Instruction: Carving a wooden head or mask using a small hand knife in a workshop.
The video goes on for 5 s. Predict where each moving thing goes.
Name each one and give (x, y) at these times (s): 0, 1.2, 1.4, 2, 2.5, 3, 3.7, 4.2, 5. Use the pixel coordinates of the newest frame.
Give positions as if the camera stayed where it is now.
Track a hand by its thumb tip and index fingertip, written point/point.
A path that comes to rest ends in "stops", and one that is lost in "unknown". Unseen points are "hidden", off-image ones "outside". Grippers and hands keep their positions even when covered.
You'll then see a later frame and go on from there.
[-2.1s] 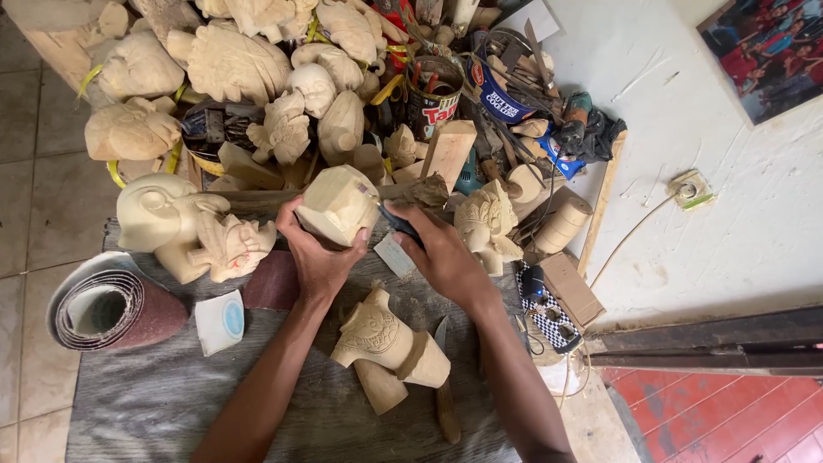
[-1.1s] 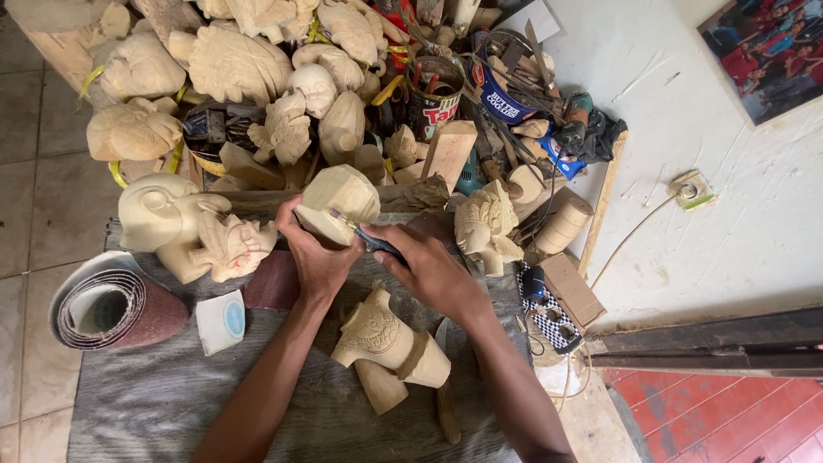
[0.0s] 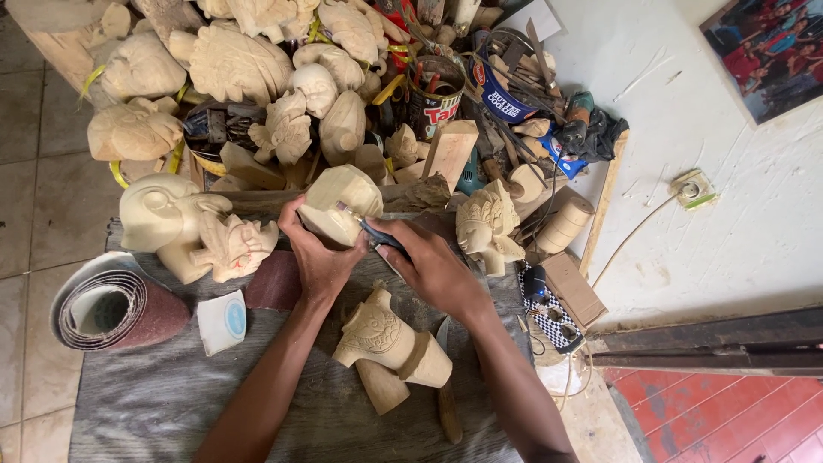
small dark-handled carving knife: (372, 229) (386, 213) (384, 215) (388, 211) (384, 213) (373, 225) (373, 227) (401, 213) (371, 235)
right hand: (380, 253)/(365, 226) (395, 235)/(383, 208) (393, 236)/(380, 211) (397, 239)/(386, 213) (392, 239)/(379, 213) (384, 249)/(365, 223) (385, 248)/(370, 223) (408, 235)/(394, 211) (381, 256)/(364, 236)

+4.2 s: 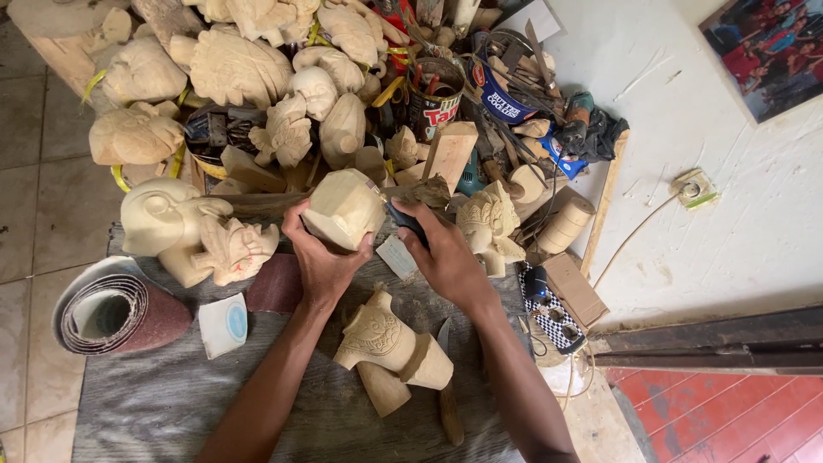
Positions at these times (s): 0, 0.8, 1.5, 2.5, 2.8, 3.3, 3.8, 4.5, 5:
small dark-handled carving knife: (400, 216) (370, 238) (391, 220) (403, 218) (390, 222) (387, 231) (400, 220) (386, 233) (406, 217)
right hand: (407, 238)/(393, 214) (380, 259)/(363, 239) (400, 241)/(386, 218) (408, 235)/(394, 210) (394, 245)/(381, 220) (394, 256)/(380, 233) (404, 241)/(390, 217) (396, 258)/(380, 234) (409, 241)/(395, 214)

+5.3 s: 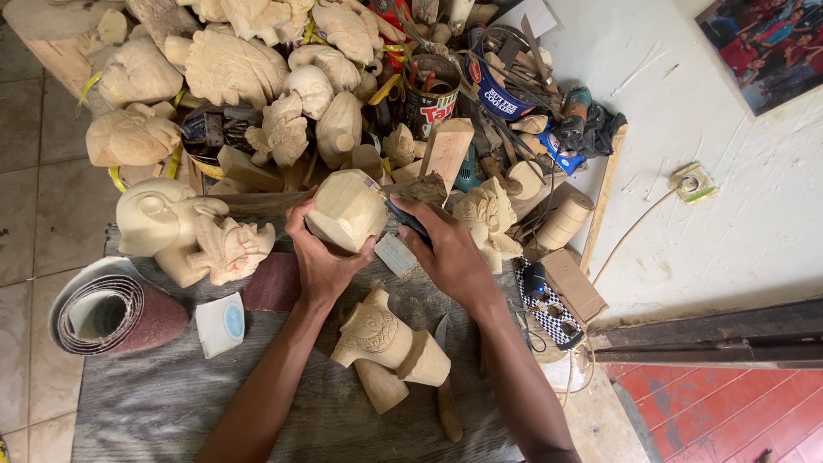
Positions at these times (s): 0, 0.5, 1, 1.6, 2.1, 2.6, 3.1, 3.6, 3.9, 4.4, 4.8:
small dark-handled carving knife: (403, 216) (401, 216) (406, 214) (400, 221) (383, 231) (399, 221) (400, 218) (389, 225) (382, 231) (382, 240) (402, 217)
right hand: (402, 235)/(388, 209) (400, 233)/(386, 205) (408, 234)/(396, 208) (401, 238)/(387, 213) (392, 251)/(370, 224) (400, 246)/(382, 218) (404, 237)/(394, 211) (393, 244)/(377, 221) (394, 254)/(375, 226) (387, 263)/(363, 233) (402, 237)/(391, 212)

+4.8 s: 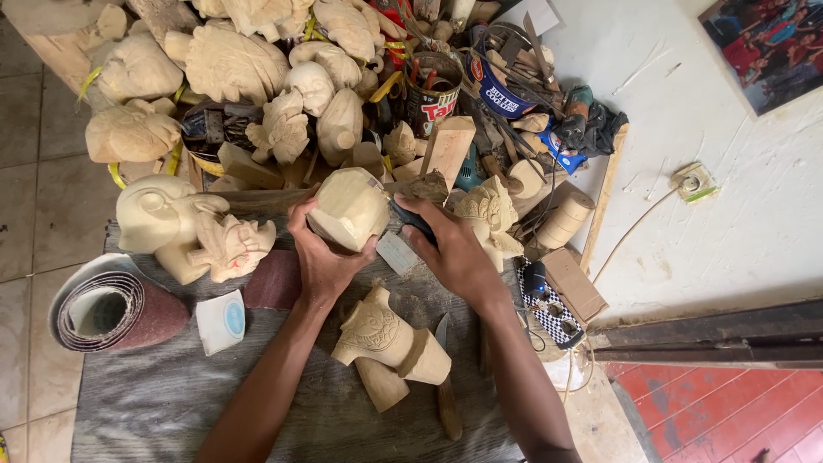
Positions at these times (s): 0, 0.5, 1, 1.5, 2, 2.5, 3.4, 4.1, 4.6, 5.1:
faceted pale wooden head block: (348, 208) (345, 207) (347, 208) (348, 209) (350, 208) (356, 211) (366, 215) (367, 214) stops
small dark-handled carving knife: (404, 215) (391, 220) (377, 238) (400, 218) (383, 238) (397, 225) (401, 247) (391, 249) (396, 240) (390, 244)
left hand: (371, 239)/(312, 205) (372, 237)/(311, 203) (371, 237)/(312, 205) (372, 238)/(314, 206) (373, 237)/(315, 204) (379, 238)/(325, 207) (390, 246)/(340, 211) stops
right hand: (403, 235)/(393, 210) (394, 242)/(380, 218) (387, 255)/(367, 233) (407, 235)/(393, 211) (394, 263)/(373, 242) (407, 253)/(387, 225) (415, 269)/(391, 243) (405, 274)/(381, 247) (410, 263)/(388, 233) (401, 266)/(379, 239)

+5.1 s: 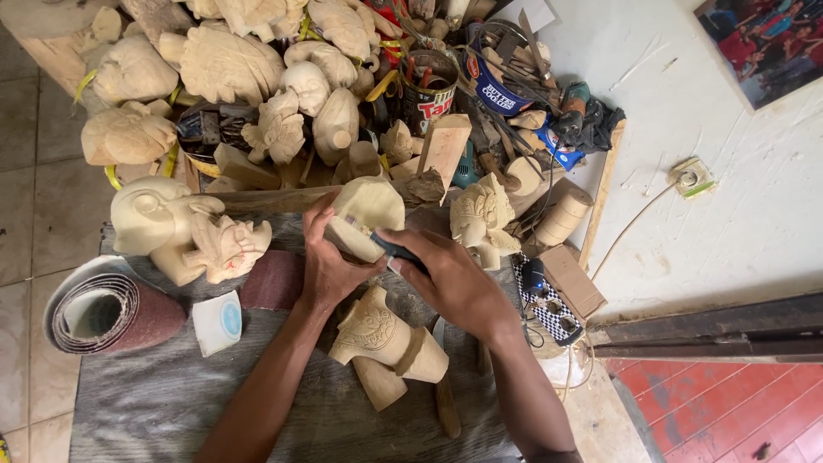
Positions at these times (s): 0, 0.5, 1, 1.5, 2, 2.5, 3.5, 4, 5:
faceted pale wooden head block: (366, 217) (366, 218) (358, 214) (357, 214) (350, 211) (347, 214) (357, 217) stops
small dark-handled carving knife: (383, 243) (383, 245) (399, 229) (386, 240) (399, 224) (396, 222) (393, 210) (359, 235) (380, 227)
left hand: (385, 247)/(332, 211) (387, 250)/(335, 214) (379, 245)/(319, 209) (379, 243)/(320, 209) (375, 240)/(313, 206) (366, 240)/(309, 203) (385, 245)/(331, 202) (374, 246)/(324, 199) (376, 240)/(325, 203)
right hand: (394, 265)/(372, 238) (393, 268)/(367, 238) (409, 253)/(385, 225) (402, 266)/(378, 238) (407, 251)/(388, 223) (405, 255)/(390, 219) (397, 234)/(387, 198) (369, 268)/(357, 230) (379, 250)/(369, 218)

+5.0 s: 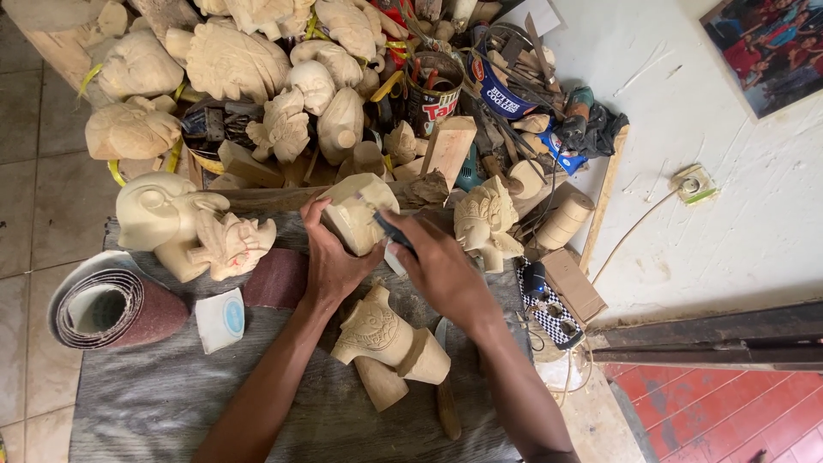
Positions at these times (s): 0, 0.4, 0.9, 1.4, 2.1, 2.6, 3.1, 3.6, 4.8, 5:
small dark-handled carving knife: (387, 226) (384, 226) (385, 227) (400, 213) (397, 213) (379, 229) (370, 234) (375, 234) (388, 223) (402, 213)
right hand: (386, 250)/(375, 217) (387, 246)/(379, 215) (384, 247)/(376, 218) (404, 234)/(396, 201) (398, 235)/(390, 205) (384, 255)/(374, 223) (376, 263)/(364, 229) (380, 256)/(367, 222) (389, 248)/(379, 218) (408, 240)/(396, 209)

